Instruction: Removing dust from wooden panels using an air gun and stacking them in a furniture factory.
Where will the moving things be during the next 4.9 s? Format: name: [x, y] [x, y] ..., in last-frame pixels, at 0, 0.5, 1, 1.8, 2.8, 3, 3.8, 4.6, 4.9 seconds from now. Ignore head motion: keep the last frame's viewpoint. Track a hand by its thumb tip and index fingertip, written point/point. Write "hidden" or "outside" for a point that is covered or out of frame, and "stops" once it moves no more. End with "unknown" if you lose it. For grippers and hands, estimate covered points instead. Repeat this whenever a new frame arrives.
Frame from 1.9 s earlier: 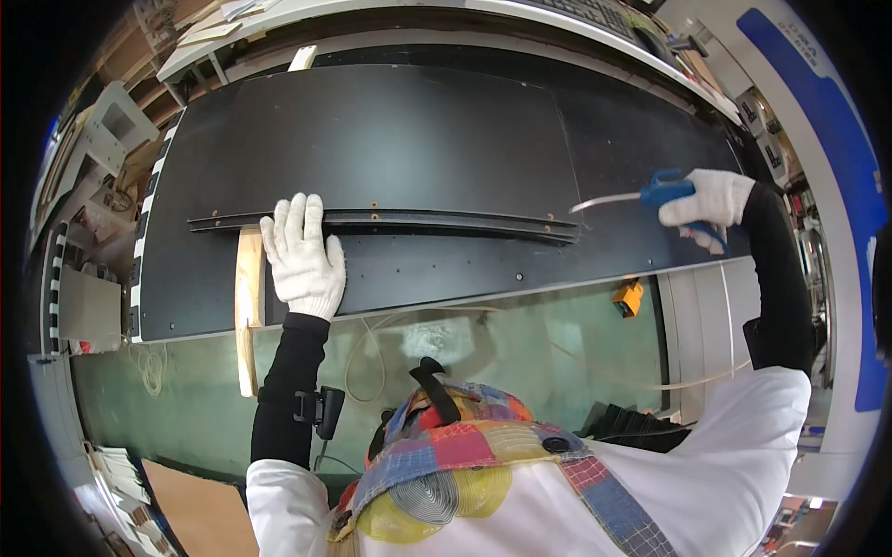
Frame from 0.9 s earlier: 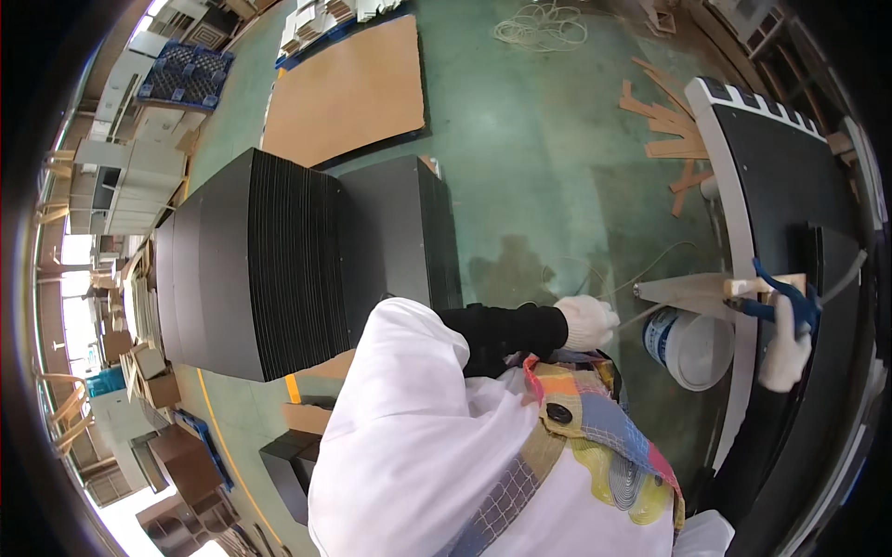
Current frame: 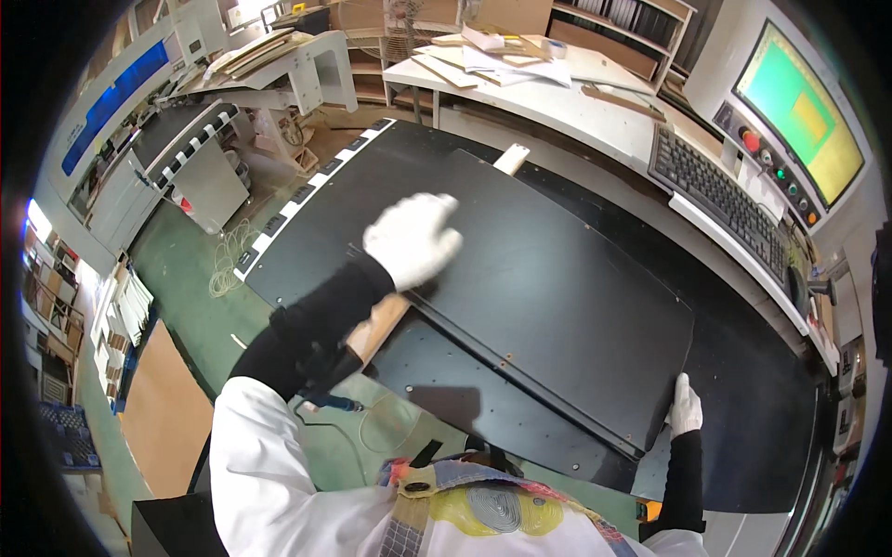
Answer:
bundle of black panels: [537, 299] [525, 304] [578, 303] [614, 343] [326, 413] [270, 468] [281, 518] [286, 510] [274, 520]
left hand: [458, 237]/[446, 205] [438, 182]/[412, 206] [470, 211]/[436, 198] [505, 325]/[500, 262] [228, 494]/[238, 473] [228, 553]/[245, 541] outside [343, 550]/[348, 531] outside/[329, 555]
right hand: [683, 377]/[669, 393] [676, 366]/[678, 381] [749, 390]/[729, 393] [785, 484]/[776, 459] [627, 262]/[599, 219] [398, 230]/[401, 209] [197, 444]/[209, 426] [225, 432]/[244, 428] [211, 443]/[227, 445]

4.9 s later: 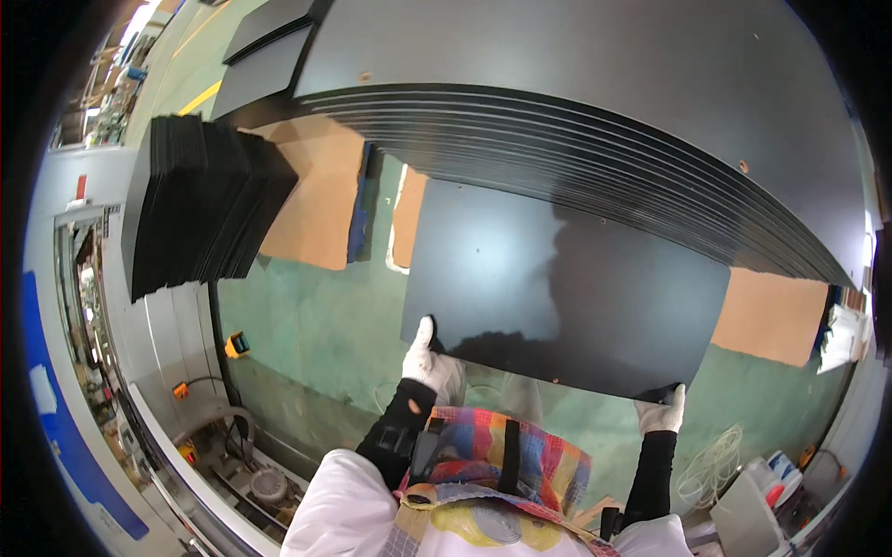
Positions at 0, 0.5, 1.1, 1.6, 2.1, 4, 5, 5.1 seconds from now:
bundle of black panels: [564, 290] [559, 297] [553, 290] [570, 286] [571, 286] [530, 259] hidden hidden
left hand: [426, 317]/[441, 311] [426, 292]/[418, 283] [448, 310]/[437, 290] [447, 293]/[433, 285] [465, 337]/[472, 337] [365, 396]/[375, 393] [283, 534]/[280, 552] [279, 530]/[274, 549]
right hand: [685, 382]/[664, 373] [701, 329]/[689, 333] [719, 329]/[702, 329] [725, 325]/[724, 335] [666, 386]/[629, 377] [552, 343]/[557, 329] [304, 295]/[307, 286] [295, 291]/[298, 281]

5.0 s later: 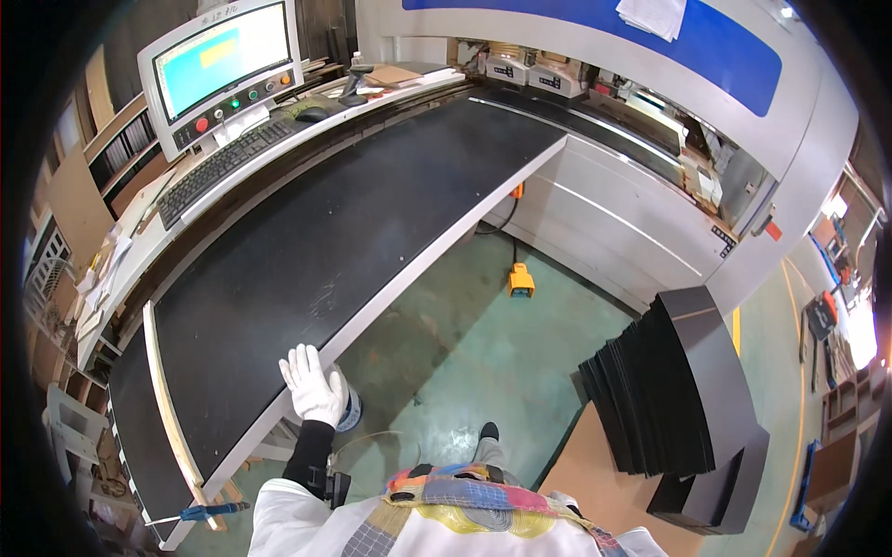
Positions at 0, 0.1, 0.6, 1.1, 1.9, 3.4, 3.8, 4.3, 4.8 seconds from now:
black panel with drilled holes: hidden hidden hidden hidden hidden [431, 100] [423, 120] [425, 128] [383, 238]
left hand: [333, 375]/[308, 347] [340, 370]/[315, 342] [359, 342]/[340, 315] [354, 340]/[334, 317] [354, 343]/[338, 321] [360, 352]/[340, 337] [369, 342]/[345, 344] [374, 348]/[345, 342] [410, 311]/[405, 312]
right hand: [543, 506]/[547, 506] [550, 492]/[555, 492] [550, 364]/[558, 373] [685, 210]/[673, 205] [653, 238]/[648, 230] [412, 188]/[408, 184] [428, 159]/[432, 143] [430, 166]/[433, 158] [459, 192]/[460, 174]

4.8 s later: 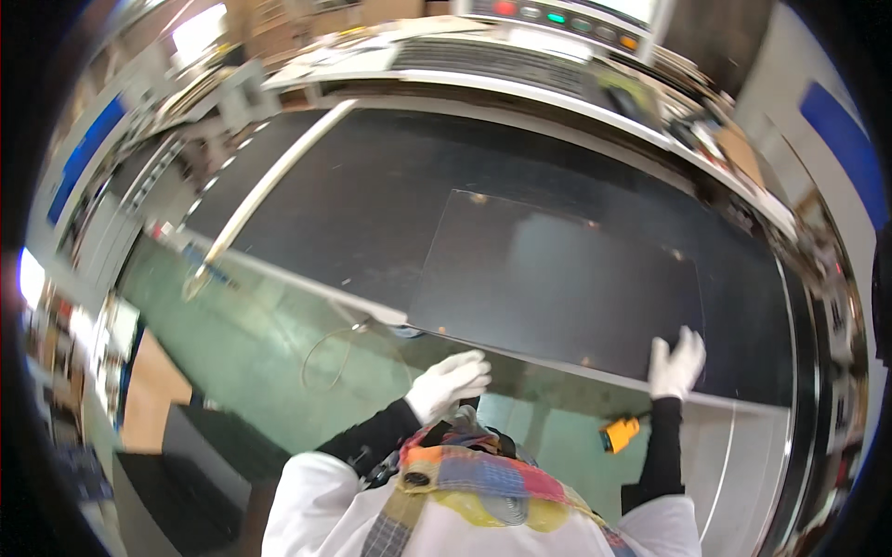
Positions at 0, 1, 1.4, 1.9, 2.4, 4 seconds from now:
black panel with drilled holes: [560, 285] [392, 184] [416, 206] hidden hidden [373, 177]
black panel with a groove: outside outside outside outside outside [748, 419]
left hand: [470, 367]/[476, 359] [318, 225]/[313, 235] [450, 348]/[444, 355] outside outside [696, 324]/[678, 313]
right hand: [659, 342]/[682, 330] [416, 238]/[440, 228] [464, 359]/[493, 344] outside outside [726, 519]/[719, 524]

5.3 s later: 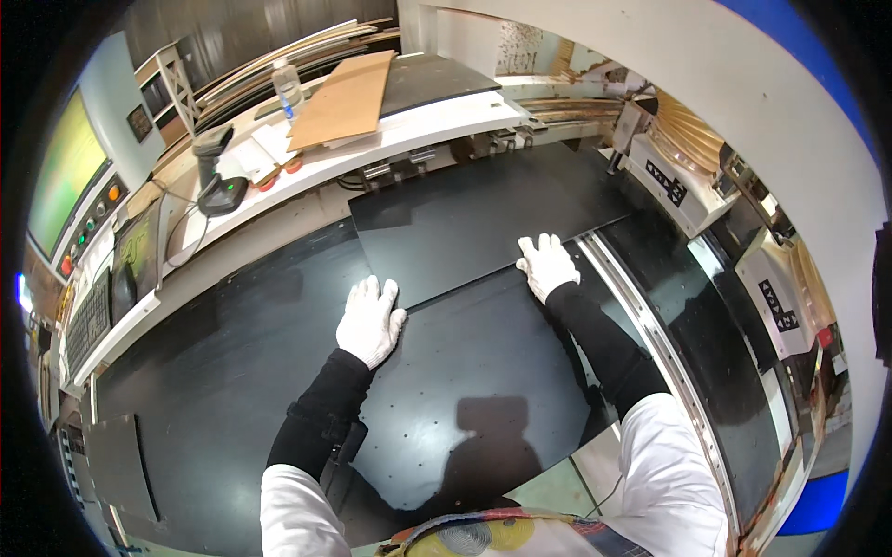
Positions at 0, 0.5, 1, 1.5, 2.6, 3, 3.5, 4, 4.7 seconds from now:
black panel with a groove: [488, 216] [498, 210] [474, 214] [475, 216] [487, 263] hidden hidden hidden hidden
left hand: [400, 314]/[391, 286] [427, 300]/[419, 274] [436, 297]/[425, 271] [439, 299]/[426, 270] [439, 505]/[420, 475] outside outside outside [135, 535]/[121, 524]
right hand: [521, 262]/[527, 245] [546, 252]/[547, 234] [554, 250]/[555, 227] [554, 251]/[556, 228] [469, 452]/[463, 421] outside/[290, 551] outside [136, 549]/[128, 531] unknown

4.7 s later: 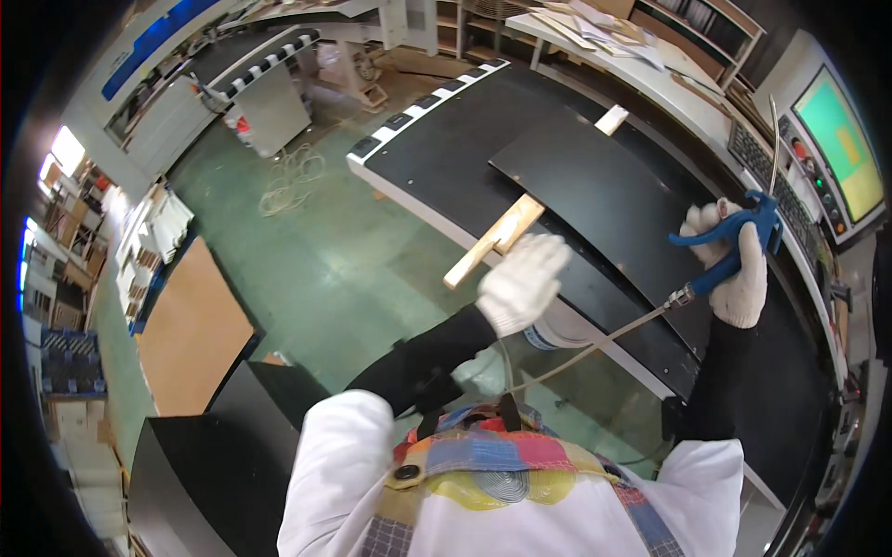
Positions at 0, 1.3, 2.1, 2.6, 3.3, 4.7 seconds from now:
blue air gun: [750, 227] [630, 111] [701, 180] [686, 243] [748, 341] [727, 295]
left hand: [551, 282]/[563, 250] [590, 275]/[593, 243] [582, 273]/[588, 242] [584, 265]/[591, 236] [580, 263]/[587, 233] [570, 286]/[572, 261]
right hand: [746, 222]/[715, 207] [627, 132]/[648, 144] [694, 197]/[709, 210] [682, 273]/[711, 290] [737, 368]/[756, 385] [712, 299]/[698, 308]

